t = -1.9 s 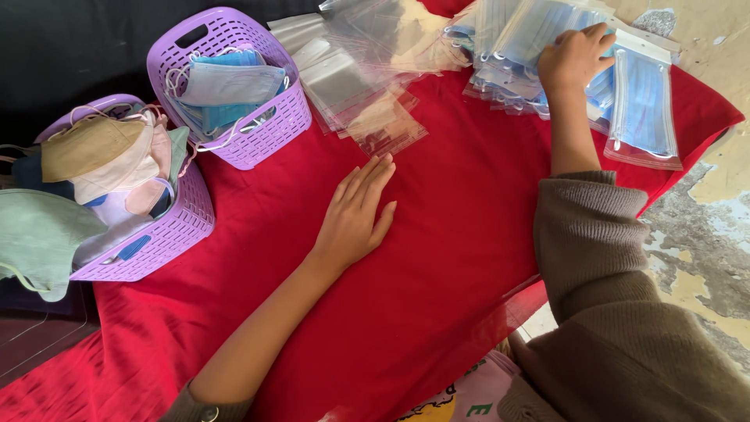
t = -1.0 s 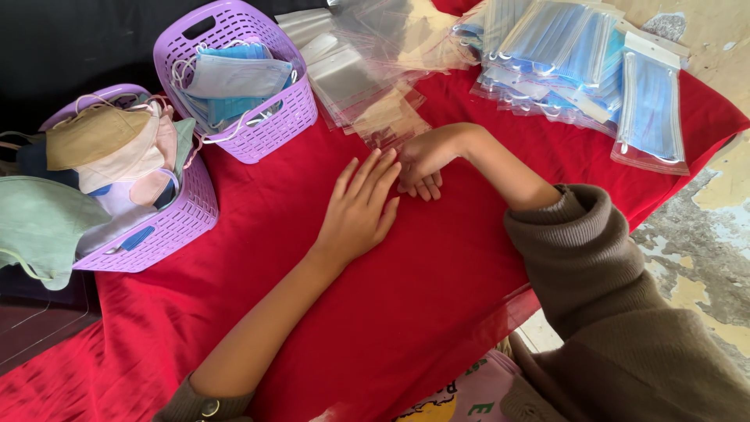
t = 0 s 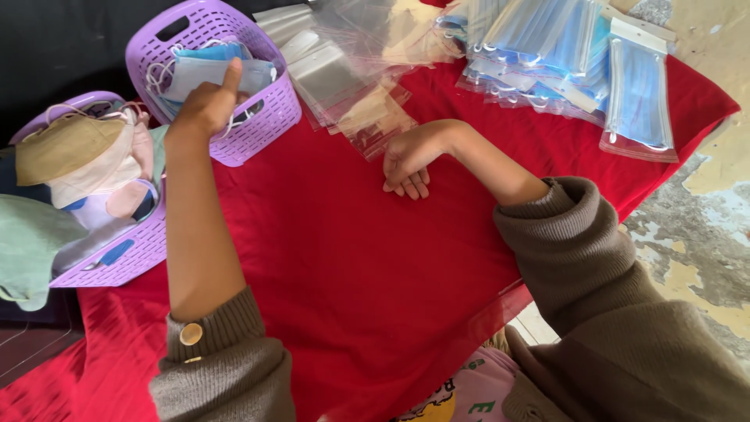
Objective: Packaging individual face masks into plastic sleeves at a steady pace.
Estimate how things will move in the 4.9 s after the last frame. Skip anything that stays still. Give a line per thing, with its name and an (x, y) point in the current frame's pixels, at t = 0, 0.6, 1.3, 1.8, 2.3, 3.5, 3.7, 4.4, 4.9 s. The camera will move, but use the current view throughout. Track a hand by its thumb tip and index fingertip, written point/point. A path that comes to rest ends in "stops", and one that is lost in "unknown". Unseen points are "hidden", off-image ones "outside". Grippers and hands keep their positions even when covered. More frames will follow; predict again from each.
blue surgical face mask: (223, 77) (149, 33) (360, 247) (360, 247) (360, 247) (360, 247) (360, 247) (360, 247) (382, 233)
clear plastic sleeve with white header: (371, 117) (371, 117) (371, 117) (365, 128) (330, 210) (300, 239) (285, 252) (325, 254) (315, 257)
left hand: (236, 56)/(249, 101) outside (382, 187)/(389, 177) (363, 172)/(337, 116) (317, 189)/(327, 194) (305, 183)/(310, 184) (263, 151)/(318, 173) (323, 226)/(329, 221) (308, 228)/(311, 222)
right hand: (387, 186)/(405, 196) (382, 175)/(386, 179) (385, 137)/(388, 132) (373, 140)/(370, 145) (362, 145)/(350, 123) (337, 190)/(325, 174) (345, 196)/(338, 190) (327, 218)/(324, 211) (350, 216)/(336, 210)

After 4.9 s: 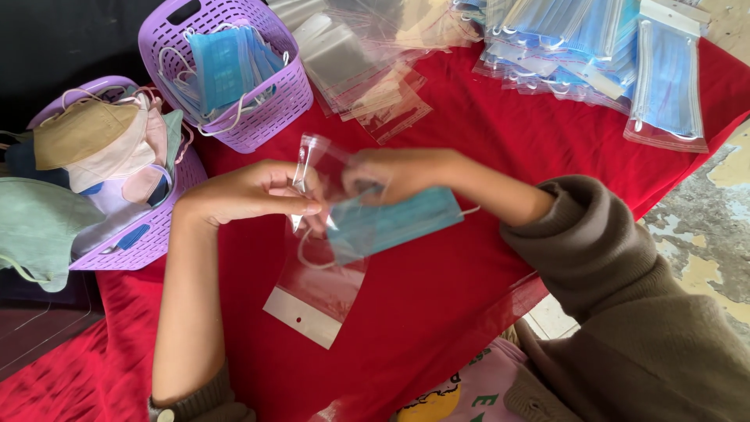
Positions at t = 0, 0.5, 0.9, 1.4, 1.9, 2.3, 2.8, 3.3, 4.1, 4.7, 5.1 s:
blue surgical face mask: (395, 220) (400, 179) (397, 187) (390, 159) (404, 118) (413, 131) (433, 128) (435, 129) (421, 159) (423, 168) (415, 172)
clear plastic sleeve with white header: (328, 244) (337, 231) (369, 228) (375, 187) (296, 161) (325, 232) (347, 224) (355, 220) (334, 238) stops
left hand: (321, 214)/(323, 208) (331, 198)/(328, 191) (349, 193)/(348, 180) (334, 144)/(333, 140) (266, 175)/(275, 174) (321, 199)/(326, 200) (356, 179)/(356, 182) (365, 171)/(375, 163) (364, 178)/(370, 186) (363, 176)/(366, 179) (358, 177)/(359, 181)
right hand: (362, 204)/(348, 197) (372, 174)/(348, 154) (363, 179)/(349, 162) (354, 133)/(358, 119) (385, 84)/(388, 70) (396, 108)/(390, 86) (400, 117)/(386, 85) (405, 122)/(382, 91) (378, 152)/(364, 135) (380, 158)/(362, 136) (377, 158)/(358, 133)

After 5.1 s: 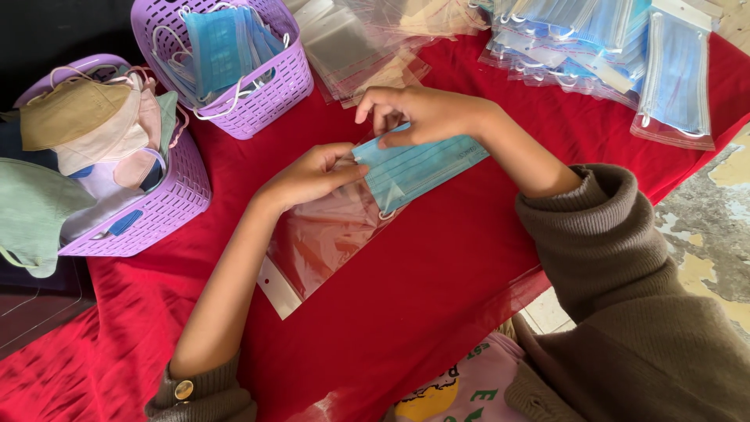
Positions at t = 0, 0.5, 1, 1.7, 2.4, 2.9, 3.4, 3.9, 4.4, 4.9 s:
blue surgical face mask: (420, 164) (407, 173) (383, 136) (379, 135) (365, 132) (348, 151) (341, 141) (338, 139) (339, 142) (338, 147)
clear plastic sleeve with white header: (328, 229) (330, 228) (333, 208) (337, 205) (329, 199) (325, 197) (326, 185) (327, 174) (333, 164) (334, 159)
left hand: (360, 168)/(361, 172) (367, 169)/(371, 168) (357, 145)/(356, 151) (354, 137)/(357, 140) (345, 147)/(356, 139) (341, 130)/(346, 116) (338, 127)/(344, 105) (332, 123)/(347, 118) (335, 119)/(348, 108) (322, 104)/(334, 81)
right hand: (381, 149)/(362, 122) (382, 145)/(362, 122) (393, 80)/(399, 74) (386, 93)/(378, 85) (378, 83)/(388, 79) (360, 107)/(373, 112) (348, 98)/(351, 88) (347, 95)/(346, 93) (346, 85)/(352, 71) (347, 87)/(344, 68)

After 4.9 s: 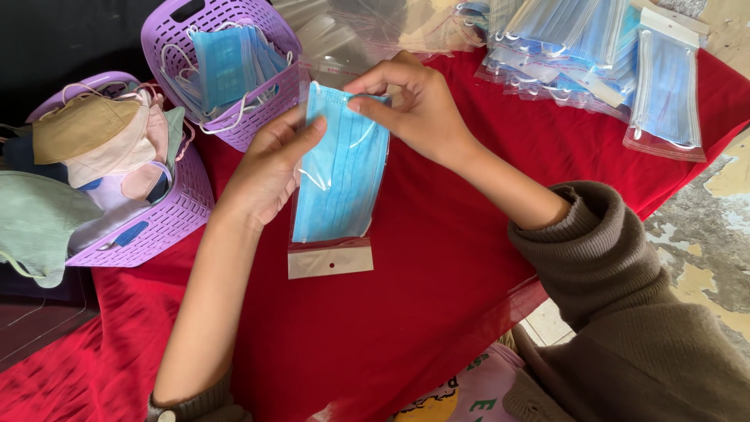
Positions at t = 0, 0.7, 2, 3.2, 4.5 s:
blue surgical face mask: (341, 164) (354, 136) (608, 20) (635, 25) (635, 25)
clear plastic sleeve with white header: (337, 176) (350, 148) (602, 22) (627, 28) (627, 28)
blue surgical face mask: (220, 67) (220, 67) (220, 67) (220, 67) (200, 64)
left hand: (326, 122)/(337, 99) (323, 138)/(322, 149) (333, 150)/(347, 141) (199, 60)/(218, 57) (188, 74)/(155, 55)
right hand: (349, 105)/(347, 88) (390, 42)/(390, 39) (620, 58)/(669, 11) (411, 179)/(431, 179) (396, 141)/(389, 133)

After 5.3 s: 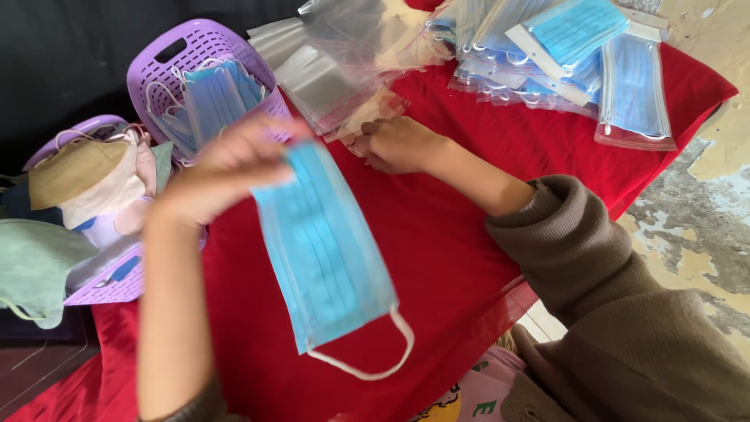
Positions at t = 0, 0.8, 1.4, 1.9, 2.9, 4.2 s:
blue surgical face mask: (322, 244) (349, 221) (349, 221) (349, 221) (347, 218) (369, 185)
clear plastic sleeve with white header: (361, 117) (359, 137) (313, 240) (333, 254) (262, 279) (304, 234)
left hand: (287, 170)/(300, 131) (337, 165)/(318, 122) (314, 201)/(310, 209) (312, 173)/(340, 190) (239, 251)/(244, 260) (305, 177)/(307, 182)
right hand: (371, 162)/(364, 151) (356, 110)/(355, 116) (351, 161)/(331, 131) (336, 184)/(320, 164) (326, 197)/(339, 169) (334, 152)/(339, 136)

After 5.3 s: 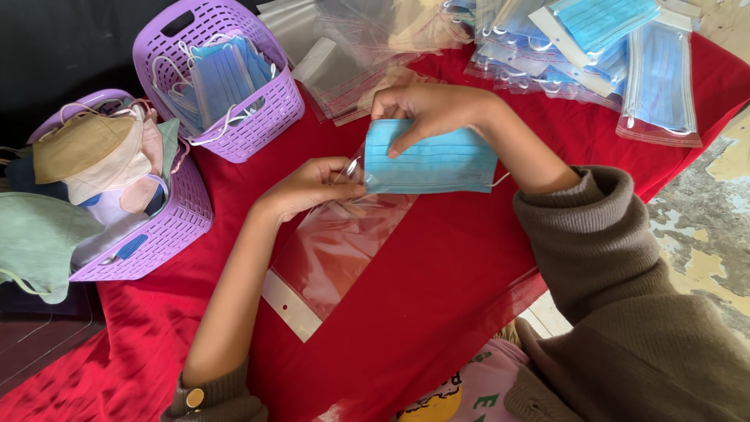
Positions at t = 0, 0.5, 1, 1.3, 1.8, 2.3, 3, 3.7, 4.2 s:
blue surgical face mask: (430, 158) (423, 172) (428, 180) (429, 181) (424, 180) (404, 179) (370, 133) (380, 124) (359, 138)
clear plastic sleeve with white header: (337, 246) (331, 247) (327, 241) (325, 236) (327, 238) (324, 239) (322, 223) (319, 220) (320, 213)
left hand: (363, 192)/(365, 186) (369, 186)/(369, 183) (367, 185)/(371, 170) (364, 185)/(370, 166) (366, 175)/(373, 171) (356, 173)/(361, 175) (342, 145)/(346, 146) (343, 153)/(346, 150) (338, 142)/(312, 157)
right hand: (390, 158)/(382, 133) (375, 164)/(363, 144) (378, 173)/(371, 160) (377, 175)/(367, 149) (377, 168)/(357, 131) (365, 159)/(344, 130) (380, 100)/(385, 79) (396, 96)/(388, 83) (366, 110)/(363, 99)

